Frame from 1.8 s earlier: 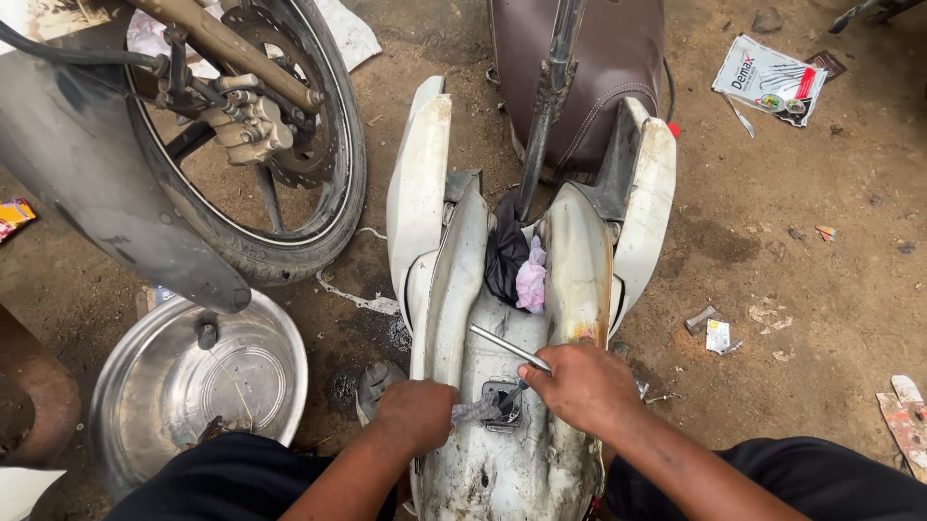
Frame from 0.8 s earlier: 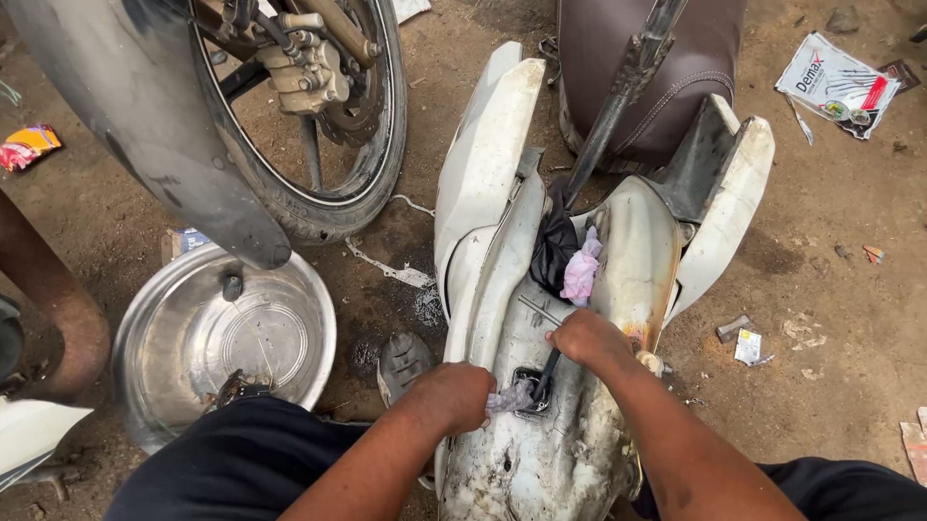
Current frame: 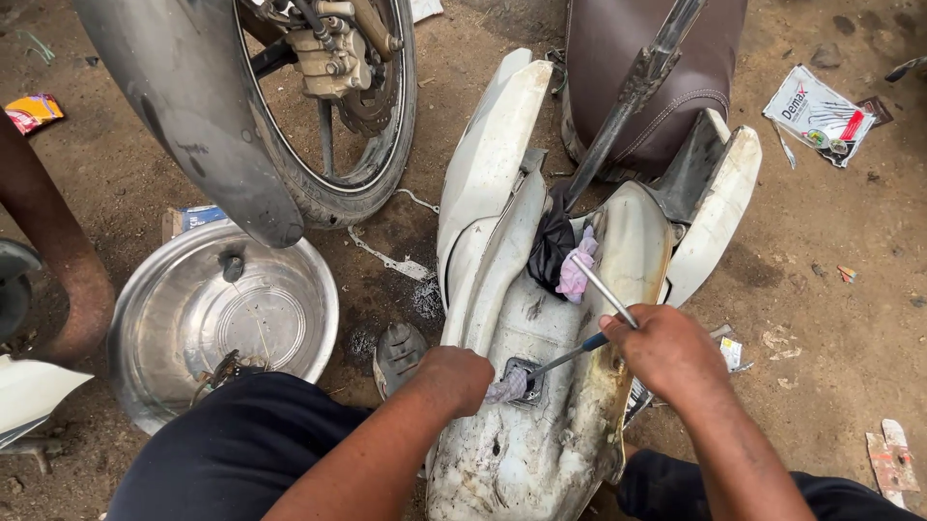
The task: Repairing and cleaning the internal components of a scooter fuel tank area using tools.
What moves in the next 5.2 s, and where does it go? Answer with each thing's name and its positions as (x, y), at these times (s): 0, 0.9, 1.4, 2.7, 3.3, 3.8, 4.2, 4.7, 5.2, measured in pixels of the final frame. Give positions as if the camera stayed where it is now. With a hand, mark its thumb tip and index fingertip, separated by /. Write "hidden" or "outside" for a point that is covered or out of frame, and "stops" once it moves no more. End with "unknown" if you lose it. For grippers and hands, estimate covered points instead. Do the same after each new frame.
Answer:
checkered cloth rag: (507, 386) (490, 392) (501, 398) (504, 383) (503, 394) (487, 370) (494, 386) stops
T-handle socket wrench: (594, 336) (499, 376) (514, 379) (535, 326) (527, 357) (524, 351) (561, 378) (543, 361) (561, 361)
left hand: (459, 400)/(469, 390) (444, 411)/(462, 402) (442, 416)/(464, 414) (450, 419)/(461, 398) (449, 394)/(451, 383) (433, 372)/(432, 360) (435, 372)/(433, 366) (437, 373)/(437, 363) (471, 391)/(442, 364)
right hand: (601, 325)/(617, 344) (515, 389)/(527, 398) (530, 394)/(540, 401) (539, 350)/(561, 367) (536, 381)/(551, 391) (535, 365)/(551, 371) (551, 388)/(545, 400) (543, 378)/(551, 393) (545, 368)/(541, 397)

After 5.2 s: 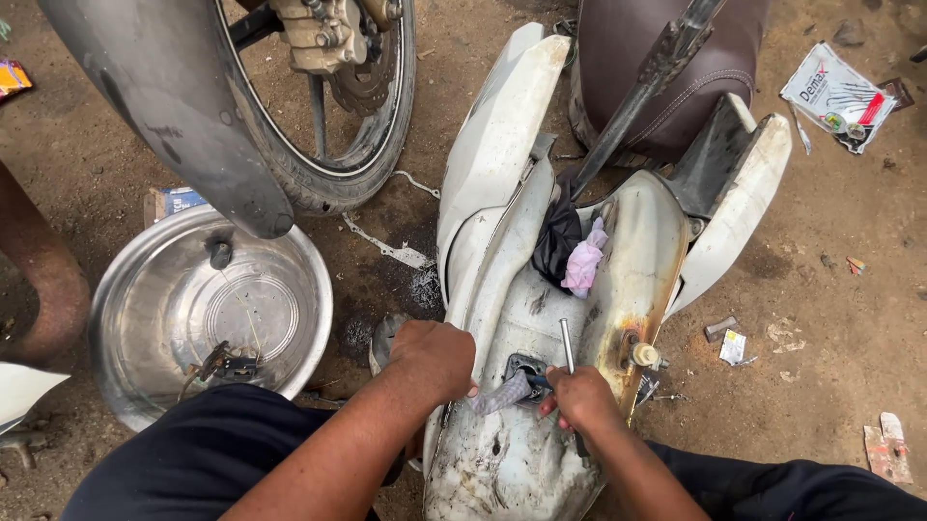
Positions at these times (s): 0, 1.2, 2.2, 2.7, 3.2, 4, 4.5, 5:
checkered cloth rag: (504, 394) (508, 377) (524, 375) (512, 357) (508, 362) (488, 363) (493, 357) (495, 367)
T-handle socket wrench: (566, 362) (591, 350) (547, 360) (558, 341) (525, 371) (505, 363) (523, 357) (496, 407)
left hand: (472, 398)/(442, 369) (467, 361)/(479, 348) (491, 371)/(478, 346) (475, 333)/(483, 323) (469, 332)/(468, 323) (453, 327)/(456, 321) (469, 307)/(474, 301) (466, 319)/(470, 309)
right hand: (549, 369)/(545, 399) (579, 355)/(594, 386) (545, 378)/(564, 390) (551, 334)/(571, 353) (534, 388)/(548, 393) (527, 381)/(541, 385) (528, 387)/(544, 401) (529, 411)/(527, 413)

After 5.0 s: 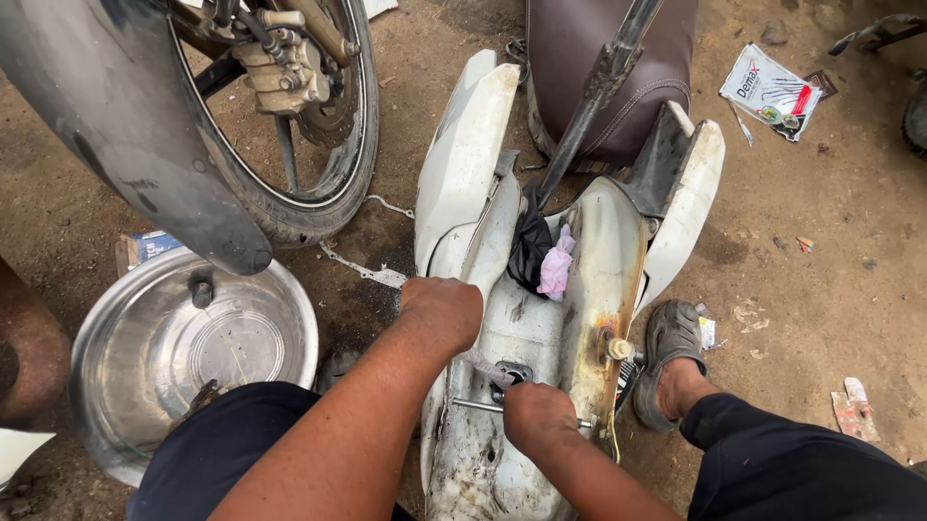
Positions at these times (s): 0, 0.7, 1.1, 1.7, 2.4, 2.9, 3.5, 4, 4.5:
checkered cloth rag: (487, 369) (507, 344) (512, 371) (523, 421) (524, 405) (527, 399) (531, 395) (522, 408) (526, 401)
T-handle socket wrench: (492, 407) (532, 351) (638, 348) (602, 370) (528, 369) (525, 335) (606, 341) (532, 355) (593, 354)
left hand: (455, 325)/(458, 315) (465, 304)/(464, 305) (490, 373)/(503, 371) (504, 440)/(509, 427) (457, 430)/(465, 428) (454, 422)/(461, 421) (458, 429)/(464, 428) (467, 419)/(468, 418) (464, 417)/(470, 413)
right hand: (525, 408)/(523, 410) (529, 376)/(554, 397) (661, 369)/(673, 385) (613, 391)/(634, 398) (535, 383)/(544, 391) (535, 362)/(557, 362) (618, 354)/(633, 356) (545, 378)/(564, 370) (605, 372)/(624, 375)

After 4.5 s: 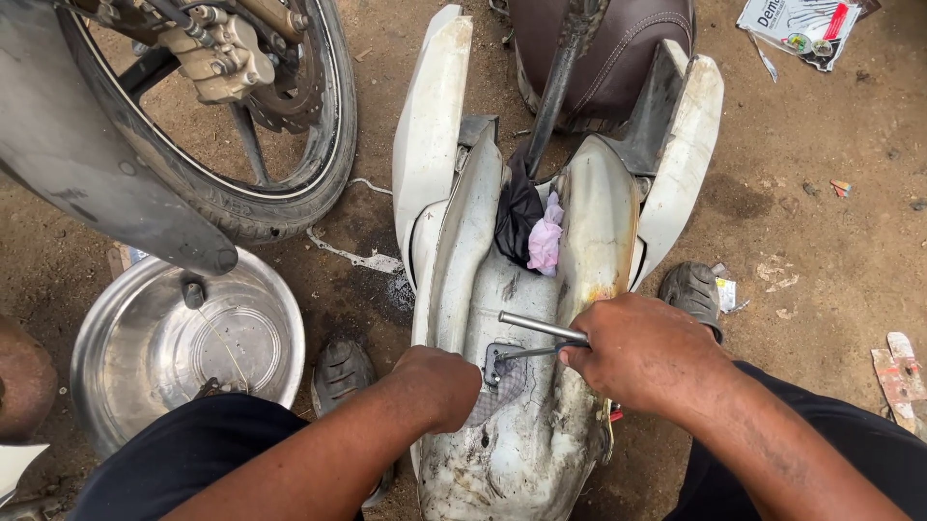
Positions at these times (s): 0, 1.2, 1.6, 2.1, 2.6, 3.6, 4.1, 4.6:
checkered cloth rag: (497, 392) (479, 373) (487, 374) (481, 376) (476, 378) (486, 376) (468, 376) (484, 368)
T-handle socket wrench: (550, 342) (494, 331) (474, 312) (472, 351) (507, 369) (567, 372) (485, 387) (507, 316)
left hand: (429, 413)/(439, 407) (441, 367)/(431, 365) (441, 379)/(433, 373) (423, 379)/(424, 375) (421, 382)/(422, 373) (439, 368)/(435, 363) (433, 372)/(427, 365) (424, 369)/(421, 365)
right hand: (562, 361)/(587, 363) (516, 368)/(533, 362) (502, 349)/(510, 345) (504, 376)/(507, 372) (509, 392)/(520, 399) (591, 391)/(608, 387) (526, 407)/(526, 406) (507, 342)/(544, 348)

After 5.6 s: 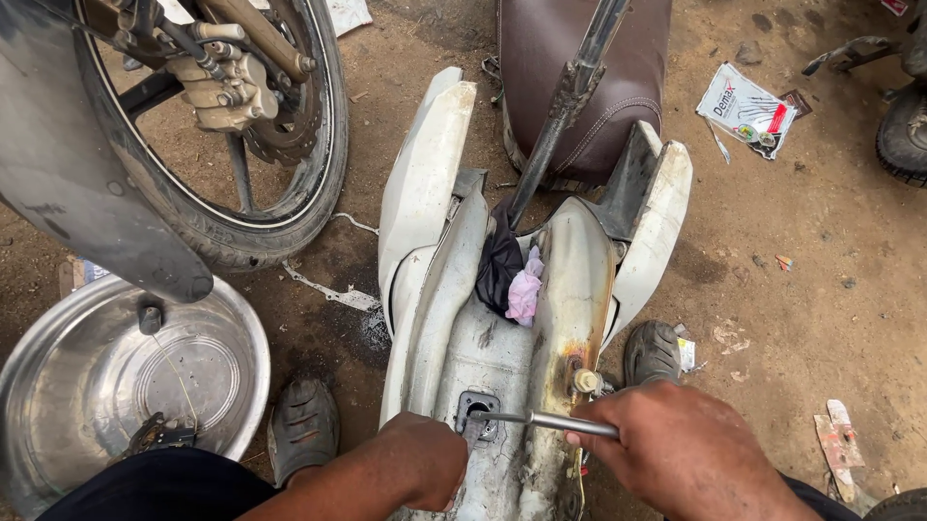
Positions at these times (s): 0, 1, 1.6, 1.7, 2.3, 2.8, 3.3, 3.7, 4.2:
checkered cloth rag: (471, 433) (470, 440) (465, 441) (461, 444) (458, 429) (488, 396) (590, 329) (642, 282) (613, 330)
T-handle socket wrench: (543, 420) (472, 376) (460, 408) (455, 415) (651, 396) (732, 404) (610, 459) (610, 459) hidden
left hand: (435, 506)/(432, 493) (420, 471)/(420, 464) (409, 476)/(415, 467) (408, 475)/(414, 469) (394, 451)/(397, 446) (461, 405)/(451, 409) (634, 291)/(636, 300) (659, 219)/(698, 213) (589, 408)/(567, 369)
right hand: (584, 450)/(581, 437) (475, 403)/(503, 394) (486, 421)/(494, 418) (489, 431)/(493, 434) (699, 416)/(703, 434) (759, 450)/(765, 451) (606, 424)/(599, 388) (555, 358)/(562, 357) (642, 386)/(638, 382)

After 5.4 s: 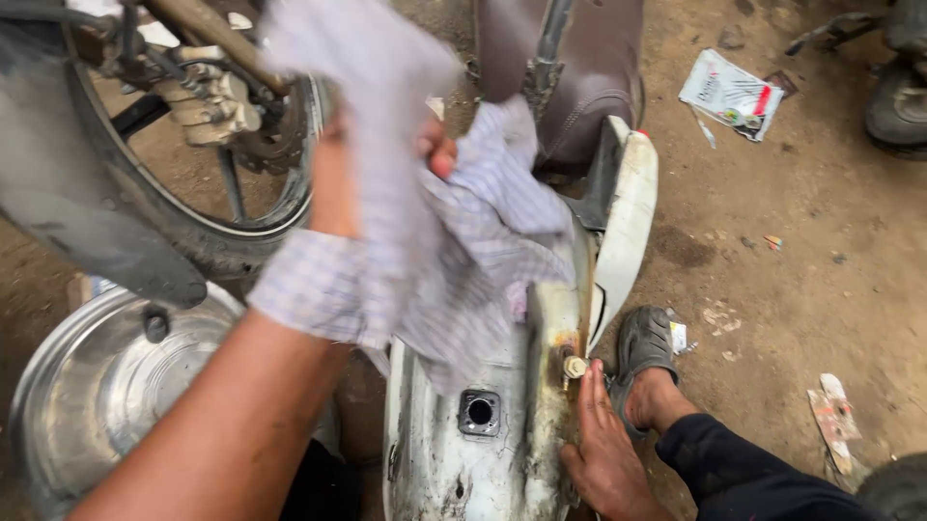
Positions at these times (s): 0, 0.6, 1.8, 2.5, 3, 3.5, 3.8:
checkered cloth rag: (420, 217) (483, 211) (442, 210) (443, 207) (414, 194) (412, 205) (400, 199)
left hand: (405, 128)/(427, 138) (428, 62)/(462, 114) (488, 225)/(461, 223) (423, 168)/(440, 173) (400, 149)/(359, 98) (387, 148)/(422, 194) (372, 140)/(400, 196)
right hand: (566, 448)/(589, 365) (456, 381)/(530, 305) (603, 169)/(556, 179) (502, 146)/(465, 144) (462, 168)/(421, 175) (420, 160)/(397, 171) (412, 155)/(387, 165)

